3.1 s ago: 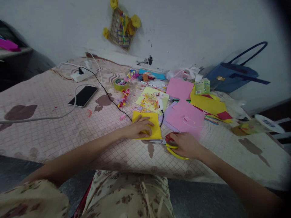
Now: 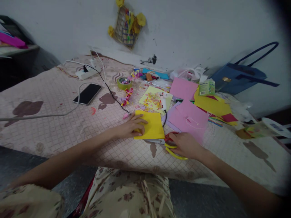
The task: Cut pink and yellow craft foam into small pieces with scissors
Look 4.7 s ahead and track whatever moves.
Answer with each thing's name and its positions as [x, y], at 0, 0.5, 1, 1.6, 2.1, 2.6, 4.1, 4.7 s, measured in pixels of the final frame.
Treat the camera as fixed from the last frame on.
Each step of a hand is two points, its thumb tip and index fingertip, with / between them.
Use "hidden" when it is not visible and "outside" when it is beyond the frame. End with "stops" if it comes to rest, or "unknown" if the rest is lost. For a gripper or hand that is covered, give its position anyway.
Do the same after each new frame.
scissors with red and yellow handles: [165, 143] [163, 142] [163, 142] [162, 142] [162, 142] [162, 142] [158, 142] [179, 135]
left hand: [141, 136]/[142, 135] [142, 135]/[142, 135] [142, 135]/[142, 135] [142, 135]/[142, 135] [142, 136]/[142, 135] [143, 136]/[143, 135] [143, 136]/[144, 135] [145, 131]/[146, 130]
right hand: [169, 148]/[170, 141] [166, 147]/[168, 140] [165, 146]/[167, 139] [165, 146]/[166, 139] [165, 146]/[166, 139] [165, 146]/[166, 139] [161, 147]/[161, 139] [177, 139]/[180, 133]

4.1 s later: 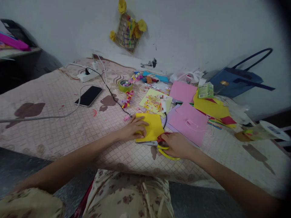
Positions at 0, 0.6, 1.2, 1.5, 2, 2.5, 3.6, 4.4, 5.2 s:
scissors with red and yellow handles: [159, 145] [179, 137] [196, 124] stops
yellow foam sheet: [149, 127] [149, 127] [148, 126] [148, 125] [157, 119] [189, 99] [183, 96] stops
narrow yellow foam strip: hidden hidden hidden [155, 139] [156, 139] [152, 118] [162, 107] [163, 109] [159, 105]
left hand: [143, 138]/[144, 137] [145, 133]/[147, 133] [149, 140]/[148, 140] [150, 140]/[151, 138] [152, 138]/[153, 140] [159, 118]/[153, 119] [153, 110]/[152, 116] [152, 114]/[150, 114] [146, 110]/[148, 109]
right hand: [161, 149]/[162, 141] [177, 141]/[180, 135] [195, 126]/[196, 125] [167, 121]/[166, 123] [174, 117]/[174, 120] [204, 102]/[203, 101] [165, 115]/[163, 111] [168, 110]/[161, 105] [159, 109]/[156, 104]

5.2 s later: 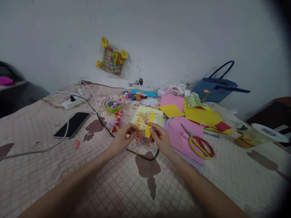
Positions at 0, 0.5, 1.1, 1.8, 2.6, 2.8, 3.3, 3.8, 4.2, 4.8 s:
narrow yellow foam strip: [150, 125] [144, 134] [145, 136] [150, 141] [151, 143] [151, 144] [149, 128] [151, 132] [150, 136] [155, 134]
left hand: [137, 132]/[139, 130] [139, 144]/[145, 143] [143, 145]/[145, 144] [144, 149]/[145, 148] [138, 134]/[137, 133] [140, 140]/[142, 138] [139, 141]/[142, 136] [139, 147]/[146, 143] [141, 148]/[145, 146] [143, 142]/[142, 140]
right hand: [151, 129]/[146, 123] [148, 135]/[141, 130] [148, 138]/[141, 134] [152, 133]/[147, 132] [150, 139]/[148, 138] [149, 141]/[147, 141] [172, 119]/[162, 123] [150, 133]/[152, 139] [148, 135]/[148, 139] [148, 135]/[149, 140]

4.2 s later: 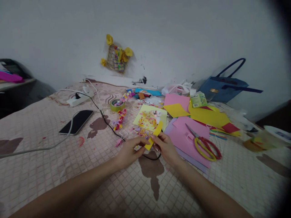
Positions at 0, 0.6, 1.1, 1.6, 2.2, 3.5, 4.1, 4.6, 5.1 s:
narrow yellow foam strip: [154, 135] [159, 133] [159, 134] [160, 130] [157, 134] [151, 134] [152, 136] stops
left hand: [144, 148]/[149, 145] [147, 142]/[145, 139] [145, 137]/[145, 141] [157, 176]/[149, 178] [144, 145]/[149, 141] [150, 147]/[144, 146] [148, 142]/[145, 144] [149, 144]/[145, 145] [148, 143]/[144, 139]
right hand: [152, 135]/[151, 139] [152, 134]/[153, 139] [151, 135]/[151, 140] [157, 131]/[156, 134] [152, 135]/[153, 139] [149, 138]/[152, 142] [149, 139]/[150, 143] [148, 140]/[149, 143] [147, 142]/[148, 146]

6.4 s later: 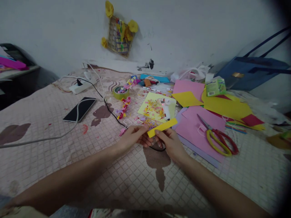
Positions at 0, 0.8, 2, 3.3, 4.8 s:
left hand: [151, 126]/[152, 139] [155, 137]/[152, 133] [153, 133]/[149, 130] [154, 134]/[152, 138] [154, 134]/[150, 139]

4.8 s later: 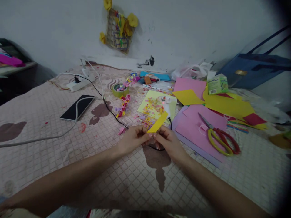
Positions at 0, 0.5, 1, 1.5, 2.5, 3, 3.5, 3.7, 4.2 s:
narrow yellow foam strip: [158, 124] [154, 125] [151, 121] [151, 127] [152, 127] [153, 132] [149, 139] stops
left hand: [154, 134]/[150, 138] [153, 132]/[150, 135] [151, 132]/[147, 129] [151, 133]/[151, 131] [152, 133]/[151, 128] [156, 136]/[155, 132] [155, 134]/[154, 140] [154, 133]/[153, 138] [153, 131]/[154, 134]
right hand: [152, 132]/[155, 137] [154, 132]/[156, 137] [154, 134]/[155, 133] [154, 135]/[153, 132] [157, 136]/[151, 133] [157, 131]/[156, 134] [158, 134]/[155, 135] stops

